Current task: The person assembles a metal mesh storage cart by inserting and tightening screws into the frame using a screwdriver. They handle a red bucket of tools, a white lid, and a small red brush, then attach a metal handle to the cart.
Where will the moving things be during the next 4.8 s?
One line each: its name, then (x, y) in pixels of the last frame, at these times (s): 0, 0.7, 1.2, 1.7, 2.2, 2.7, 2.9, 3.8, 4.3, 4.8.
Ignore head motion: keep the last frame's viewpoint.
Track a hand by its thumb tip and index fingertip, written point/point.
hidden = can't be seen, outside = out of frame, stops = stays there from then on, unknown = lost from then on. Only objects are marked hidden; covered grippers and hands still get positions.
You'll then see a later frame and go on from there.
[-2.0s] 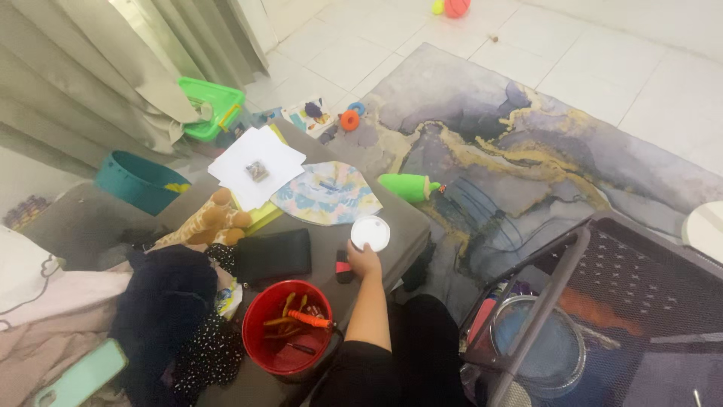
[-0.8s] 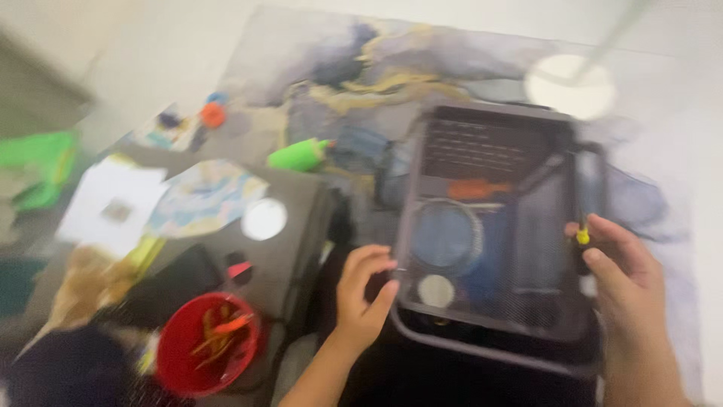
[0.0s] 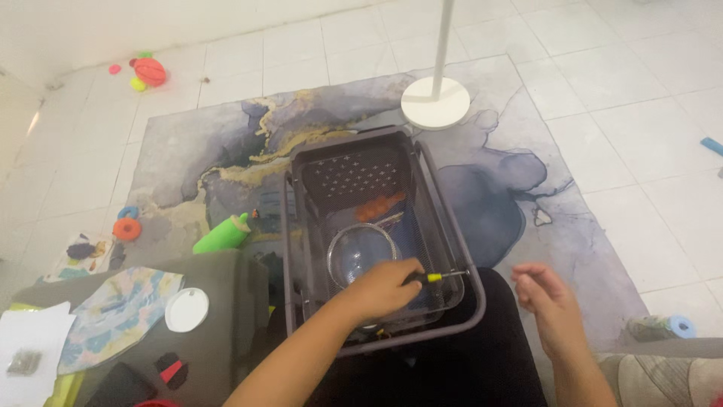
black and yellow screwdriver: (428, 277) (431, 280) (433, 280) (432, 282) (433, 280) (436, 281) (436, 279) (433, 285) (415, 296) (417, 282)
left hand: (420, 285)/(421, 274) (422, 288)/(423, 279) (423, 282)/(428, 285) (423, 273)/(432, 295) (434, 285)/(429, 290) (440, 293)/(425, 282) (437, 288)/(425, 276) (449, 277)/(425, 300) (426, 275)/(419, 263) (417, 297)/(403, 283)
right hand: (523, 278)/(515, 271) (509, 281)/(503, 275) (500, 283)/(493, 278) (498, 283)/(490, 277) (503, 284)/(495, 279) (508, 277)/(502, 271) (511, 277)/(504, 271) (506, 279)/(501, 271) (430, 306)/(421, 278) (426, 291)/(418, 270)

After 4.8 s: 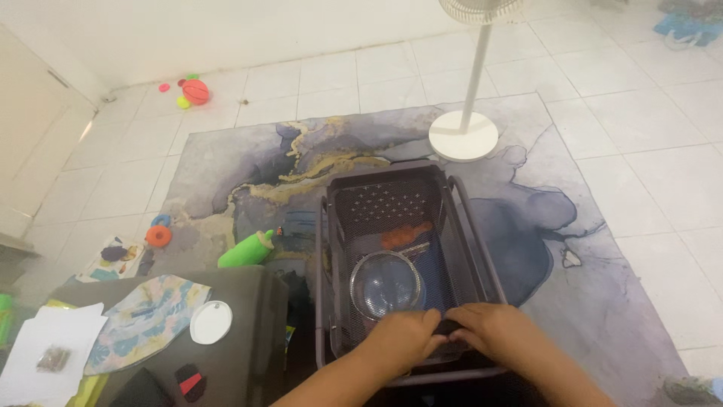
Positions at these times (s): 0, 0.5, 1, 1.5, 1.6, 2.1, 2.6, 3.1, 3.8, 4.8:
black and yellow screwdriver: (445, 327) (448, 321) (458, 318) stops
left hand: (444, 343)/(431, 326) (447, 327)/(437, 322) (446, 325)/(433, 320) (445, 329)/(435, 315) (443, 324)/(432, 319) (444, 331)/(433, 313) (445, 320)/(431, 320) (442, 331)/(432, 321) (443, 339)/(434, 322) (440, 335)/(432, 310)
right hand: (454, 337)/(447, 313) (465, 330)/(462, 312) (478, 326)/(476, 311) (485, 325)/(476, 306) (484, 324)/(480, 303) (494, 322)/(496, 312) (494, 320)/(495, 311) (494, 323)/(497, 310) (494, 319)/(499, 306) (491, 319)/(493, 307)

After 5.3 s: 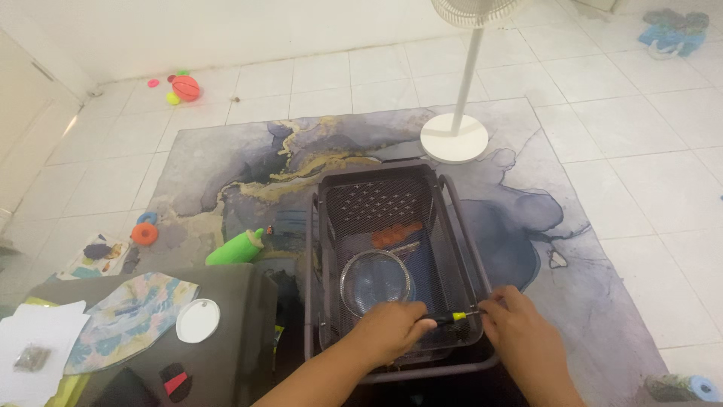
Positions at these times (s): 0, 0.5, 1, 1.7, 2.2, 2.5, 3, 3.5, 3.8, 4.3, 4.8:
black and yellow screwdriver: (447, 318) (448, 318) (446, 318) (445, 316) (446, 318) (445, 314) (447, 315) (447, 316) (448, 318) (446, 317) (386, 305)
left hand: (436, 323)/(417, 322) (436, 327)/(422, 324) (436, 327)/(421, 322) (434, 321)/(423, 318) (437, 326)/(424, 321) (436, 329)/(429, 310) (437, 324)/(427, 316) (439, 325)/(426, 318) (439, 325)/(427, 321) (433, 314)/(418, 329) (369, 319)/(371, 319)
right hand: (483, 317)/(482, 303) (482, 319)/(480, 303) (480, 318)/(479, 305) (483, 320)/(478, 308) (482, 318)/(483, 302) (482, 317)/(483, 305) (482, 320)/(482, 303) (484, 318)/(482, 303) (485, 320)/(481, 304) (489, 320)/(478, 304) (465, 292)/(459, 277)

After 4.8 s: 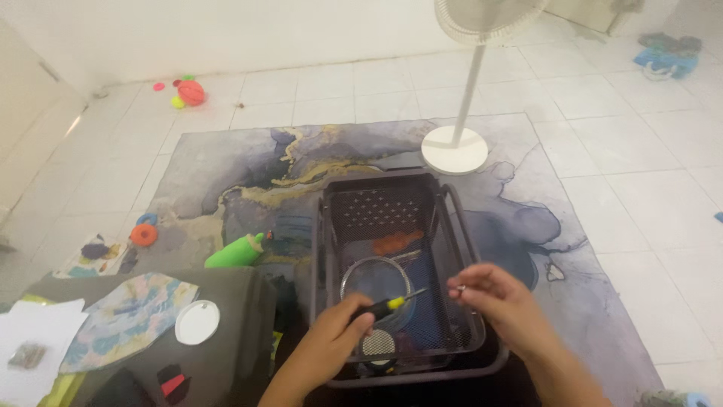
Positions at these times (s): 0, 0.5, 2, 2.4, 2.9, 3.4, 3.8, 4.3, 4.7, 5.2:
black and yellow screwdriver: (386, 306) (271, 375) (271, 389) (215, 392) outside hidden hidden hidden hidden hidden
hex key set in red holder: (173, 383) (173, 383) (173, 383) (173, 383) (173, 383) (173, 383) (173, 383) (176, 374) outside (333, 319)
small silver screw: (461, 288) (350, 302) hidden hidden (194, 308) (194, 308) (194, 308) hidden hidden hidden
left hand: (370, 319)/(371, 319) (265, 396)/(288, 386) (283, 392)/(273, 385) outside outside outside outside outside outside (332, 322)/(342, 315)
right hand: (463, 295)/(457, 281) (360, 303)/(357, 296) (200, 353)/(205, 349) (206, 401)/(204, 398) outside outside (178, 380)/(180, 361) (188, 373)/(193, 362) (187, 403)/(190, 366) (355, 292)/(339, 281)

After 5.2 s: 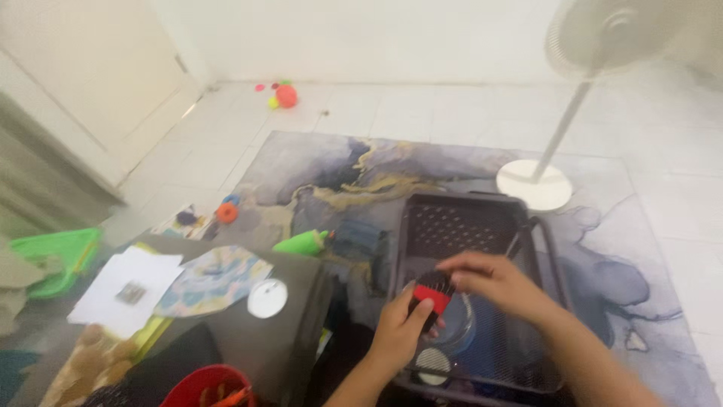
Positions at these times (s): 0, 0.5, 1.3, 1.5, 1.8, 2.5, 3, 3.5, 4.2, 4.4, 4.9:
hex key set in red holder: (432, 296) (442, 301) (454, 303) (451, 304) (453, 303) (446, 302) (456, 307) (445, 301) (445, 304) (444, 310) (428, 305)
black L-shaped hex key: hidden hidden hidden hidden hidden hidden hidden hidden (505, 247) (531, 254) (473, 258)
left hand: (430, 299)/(437, 296) (433, 298)/(445, 303) (451, 307)/(454, 314) (449, 306)/(454, 312) (449, 306)/(453, 314) (442, 303)/(448, 314) (454, 308)/(454, 314) (444, 299)/(448, 309) (448, 308)/(444, 306) (448, 312)/(449, 307) (433, 307)/(436, 303)
right hand: (454, 278)/(438, 267) (472, 295)/(463, 292) (473, 304)/(462, 291) (477, 306)/(474, 304) (480, 311)/(479, 303) (476, 305)/(467, 302) (466, 300)/(456, 292) (462, 305)/(465, 297) (505, 255)/(507, 258) (534, 244)/(538, 235) (474, 265)/(467, 253)

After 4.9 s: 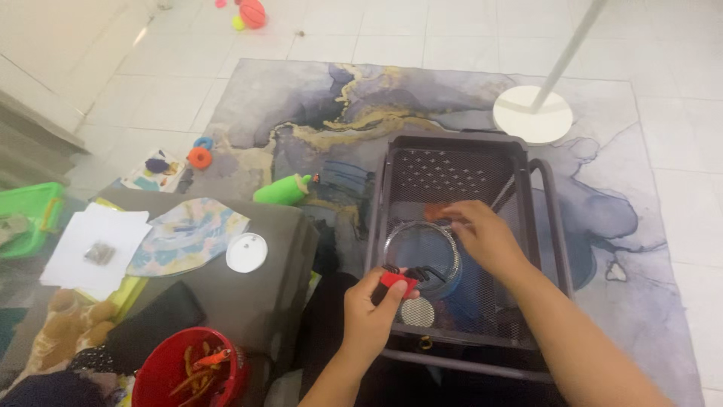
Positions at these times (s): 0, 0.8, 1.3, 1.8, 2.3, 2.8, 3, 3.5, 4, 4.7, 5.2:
hex key set in red holder: (396, 282) (413, 290) (408, 286) (416, 290) (407, 294) hidden hidden hidden hidden hidden hidden
orange screwdriver: (211, 360) (211, 360) (211, 360) (211, 360) (211, 360) (211, 360) (211, 360) (211, 360) (215, 361) (140, 385) (125, 383)
left hand: (403, 282)/(407, 276) (421, 291)/(421, 290) (414, 288)/(417, 288) (421, 294)/(421, 293) (398, 310)/(394, 305) (185, 373)/(185, 364) (174, 380)/(171, 385) (200, 354)/(205, 347) (219, 367)/(220, 354) (165, 380)/(158, 370) (153, 375)/(141, 371)
right hand: (451, 229)/(444, 215) (422, 282)/(423, 267) (442, 286)/(422, 267) (429, 267)/(428, 268) (438, 286)/(434, 267) (368, 290)/(355, 269) (344, 298)/(336, 277) (368, 286)/(361, 269) (351, 305)/(346, 289) (230, 374)/(216, 383) (228, 357)/(226, 355)

